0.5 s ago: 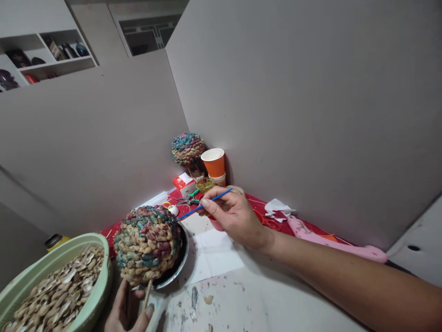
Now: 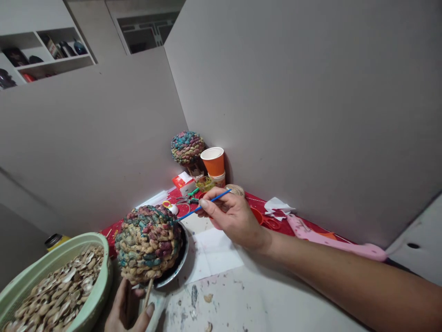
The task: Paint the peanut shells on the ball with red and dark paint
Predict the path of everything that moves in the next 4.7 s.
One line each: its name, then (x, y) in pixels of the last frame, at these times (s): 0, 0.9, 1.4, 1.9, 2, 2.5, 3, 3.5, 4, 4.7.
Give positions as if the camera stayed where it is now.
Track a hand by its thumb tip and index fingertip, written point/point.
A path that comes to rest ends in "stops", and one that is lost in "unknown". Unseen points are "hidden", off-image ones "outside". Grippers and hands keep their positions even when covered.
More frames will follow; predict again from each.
blue paintbrush: (204, 206) (204, 232) (204, 240) (202, 247) (202, 246) (203, 249) (207, 247) (202, 250) (197, 255) (203, 243)
right hand: (199, 201)/(200, 207) (201, 236)/(193, 238) (205, 244)/(194, 248) (203, 254)/(188, 253) (202, 254)/(189, 252) (208, 258)/(191, 255) (208, 256)/(196, 253) (206, 262)/(191, 257) (211, 268)/(189, 261) (203, 249)/(191, 247)

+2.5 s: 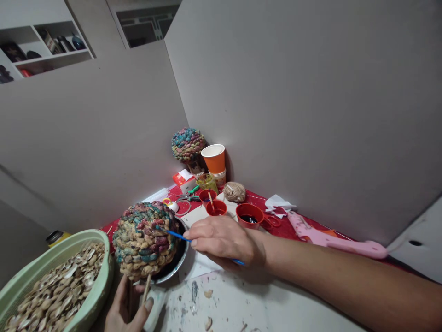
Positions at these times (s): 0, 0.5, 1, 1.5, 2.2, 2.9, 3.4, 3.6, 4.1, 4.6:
blue paintbrush: (204, 246) (207, 244) (202, 247) (197, 252) (204, 240) (203, 249) (206, 255) (208, 233) (200, 212) (198, 212)
right hand: (208, 255)/(191, 252) (208, 253)/(196, 250) (206, 258)/(191, 254) (211, 265)/(189, 258) (204, 246)/(192, 244) (204, 258)/(188, 253) (208, 263)/(190, 257) (204, 235)/(193, 234) (199, 205)/(193, 209) (196, 207)/(191, 210)

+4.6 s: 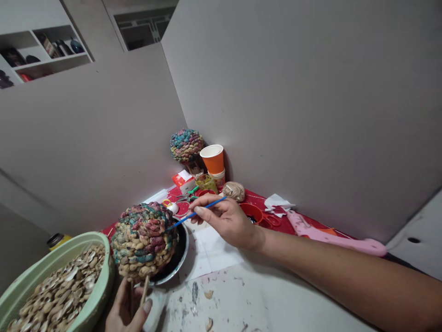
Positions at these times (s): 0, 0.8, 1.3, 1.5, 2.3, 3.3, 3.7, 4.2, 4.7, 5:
blue paintbrush: (197, 213) (201, 221) (204, 240) (207, 246) (196, 259) (192, 263) (194, 265) (193, 263) (193, 263) (193, 258)
left hand: (142, 294)/(128, 277) (143, 293)/(128, 276) (143, 293)/(129, 276) (143, 293)/(129, 277) (148, 294)/(127, 275) (148, 293)/(127, 275) (149, 294)/(127, 274) (150, 294)/(129, 274) stops
right hand: (196, 208)/(190, 211) (200, 222)/(190, 221) (202, 241)/(189, 240) (204, 250)/(189, 248) (201, 270)/(181, 265) (200, 274)/(180, 269) (199, 274)/(180, 266) (196, 271)/(179, 264) (197, 270)/(177, 264) (194, 267)/(175, 259)

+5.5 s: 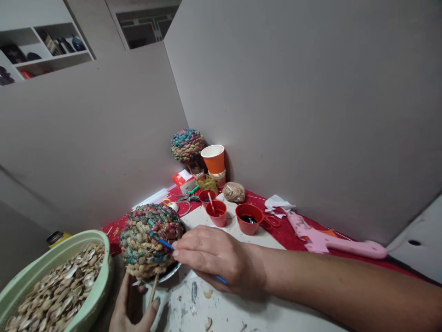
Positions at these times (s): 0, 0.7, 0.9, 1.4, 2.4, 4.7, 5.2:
blue paintbrush: (189, 258) (195, 265) (197, 266) (201, 265) (202, 260) (231, 197) (243, 191)
right hand: (192, 267)/(175, 261) (194, 271)/(179, 269) (196, 276)/(183, 271) (192, 275)/(186, 273) (198, 269)/(190, 270) (228, 206)/(225, 198) (229, 185)/(236, 189)

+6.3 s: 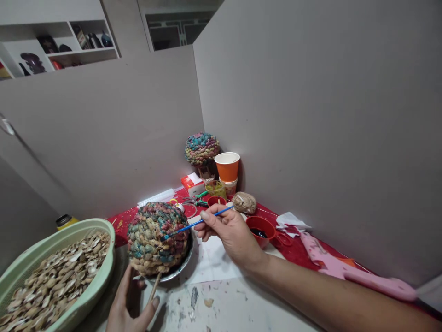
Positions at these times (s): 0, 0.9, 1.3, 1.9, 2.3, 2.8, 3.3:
blue paintbrush: (199, 222) (205, 221) (208, 239) (206, 244) (209, 245) (207, 241) (210, 245)
right hand: (200, 212)/(203, 221) (203, 212)/(205, 223) (201, 239)/(195, 238) (201, 245)/(194, 248) (204, 245)/(197, 250) (206, 239)/(199, 244) (206, 245)/(195, 246)

